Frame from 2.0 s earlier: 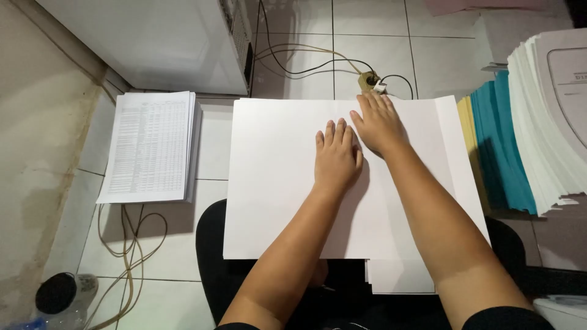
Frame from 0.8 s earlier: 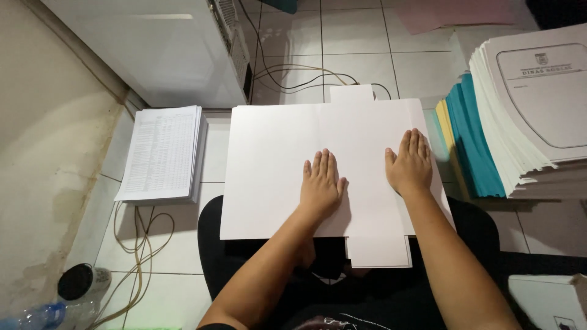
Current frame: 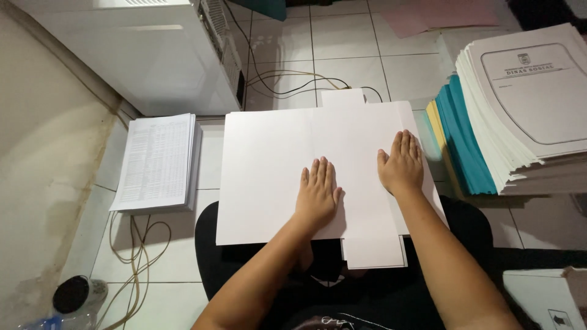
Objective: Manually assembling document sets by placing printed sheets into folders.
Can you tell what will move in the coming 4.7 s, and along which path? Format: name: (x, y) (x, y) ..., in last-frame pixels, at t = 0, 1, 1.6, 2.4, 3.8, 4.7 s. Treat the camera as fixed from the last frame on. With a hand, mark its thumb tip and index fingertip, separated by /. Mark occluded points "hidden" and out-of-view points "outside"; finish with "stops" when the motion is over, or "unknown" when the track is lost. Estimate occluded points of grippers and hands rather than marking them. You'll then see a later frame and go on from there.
pale pink Dinas Sosial folder: (537, 90) (537, 90) (537, 90) (557, 92) (374, 161) (370, 169)
left hand: (340, 187)/(330, 166) (333, 132)/(318, 116) (345, 166)/(337, 144) (344, 167)/(336, 144) (316, 162)/(319, 145) (321, 205)/(313, 153)
right hand: (381, 151)/(400, 136) (381, 151)/(400, 136) (508, 140)/(510, 130) (553, 139)/(550, 142) (420, 197)/(422, 190) (411, 208)/(418, 183)

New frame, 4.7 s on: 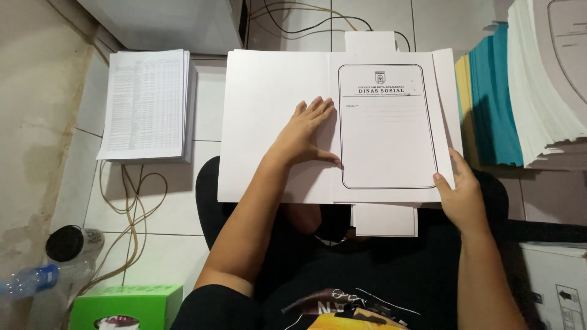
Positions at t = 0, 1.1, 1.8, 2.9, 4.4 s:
pale pink Dinas Sosial folder: (385, 127) (392, 121) (355, 124) (338, 131) (343, 133)
left hand: (338, 166)/(332, 106) (342, 166)/(336, 107) (289, 108)/(296, 89) (319, 103)/(319, 75) (329, 100)/(326, 79)
right hand: (438, 175)/(449, 148) (466, 146)/(446, 125) (327, 166)/(332, 138) (333, 123)/(331, 98) (365, 132)/(374, 107)

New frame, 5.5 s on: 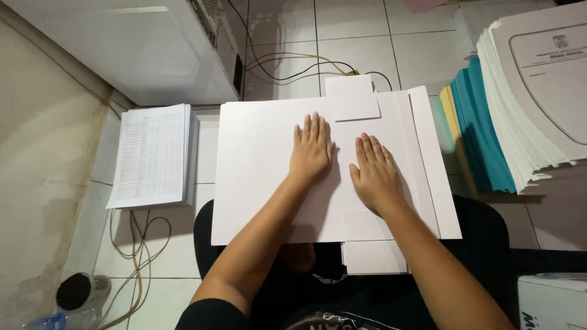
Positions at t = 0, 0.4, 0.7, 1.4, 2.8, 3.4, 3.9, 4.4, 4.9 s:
left hand: (334, 142)/(322, 121) (332, 197)/(327, 172) (329, 129)/(324, 110) (328, 128)/(324, 109) (330, 128)/(327, 109) stops
right hand: (351, 165)/(359, 142) (350, 167)/(358, 143) (350, 167)/(359, 142) (396, 169)/(407, 146) (402, 172)/(412, 149) (396, 136)/(401, 114) (400, 235)/(398, 195) (360, 247)/(360, 209) (337, 226)/(348, 193)

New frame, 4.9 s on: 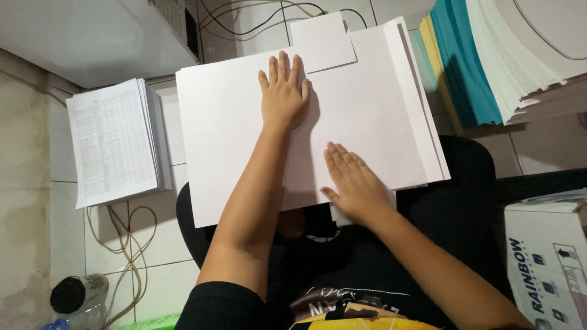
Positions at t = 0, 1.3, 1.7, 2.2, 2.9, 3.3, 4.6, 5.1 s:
left hand: (306, 80)/(296, 55) (339, 85)/(328, 70) (338, 77)/(318, 47) (334, 50)/(315, 42) (304, 70)/(279, 48) (338, 56)/(323, 35) (348, 44)/(336, 15) (217, 70)/(195, 47)
right hand: (324, 185)/(330, 148) (339, 166)/(362, 129) stops

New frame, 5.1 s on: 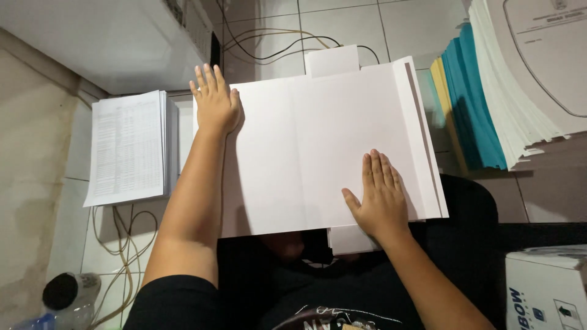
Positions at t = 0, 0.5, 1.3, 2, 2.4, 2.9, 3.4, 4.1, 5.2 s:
pale pink Dinas Sosial folder: (550, 55) (550, 55) (550, 55) (550, 55) (550, 55) (582, 42) (573, 40) (345, 137) (340, 145)
left hand: (235, 90)/(218, 67) (322, 203)/(320, 172) (286, 240)/(291, 180) (326, 170)/(327, 151) (333, 165)/(335, 148) (328, 162)/(333, 147) (323, 160)/(332, 147) (315, 142)/(322, 131) (287, 146)/(291, 129)
right hand: (344, 191)/(367, 156) (342, 189)/(366, 157) (343, 189)/(366, 158) (349, 191)/(357, 159) (494, 117)/(510, 96) (529, 100)/(558, 100) (532, 96)/(545, 102) (344, 191)/(352, 191) (410, 165)/(420, 132)

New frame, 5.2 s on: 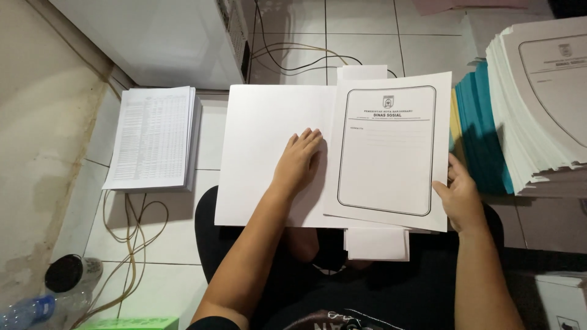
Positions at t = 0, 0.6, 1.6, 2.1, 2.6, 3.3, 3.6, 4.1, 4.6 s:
pale pink Dinas Sosial folder: (387, 151) (382, 156) (385, 154) (380, 152) (375, 151) (369, 135) (360, 137) (345, 167) (343, 158)
left hand: (316, 152)/(322, 136) (333, 175)/(328, 141) (335, 183)/(331, 144) (338, 185)/(331, 144) (338, 185)/(330, 146) (334, 172)/(331, 145) (313, 159)/(321, 143) (333, 318)/(355, 244) (334, 130)/(335, 110)
right hand: (433, 181)/(443, 152) (430, 182)/(439, 154) (432, 182)/(439, 156) (431, 183)/(440, 157) (417, 185)/(435, 156) (374, 173)/(371, 151) (340, 182)/(336, 156) (331, 194)/(322, 169) (326, 184)/(335, 189)

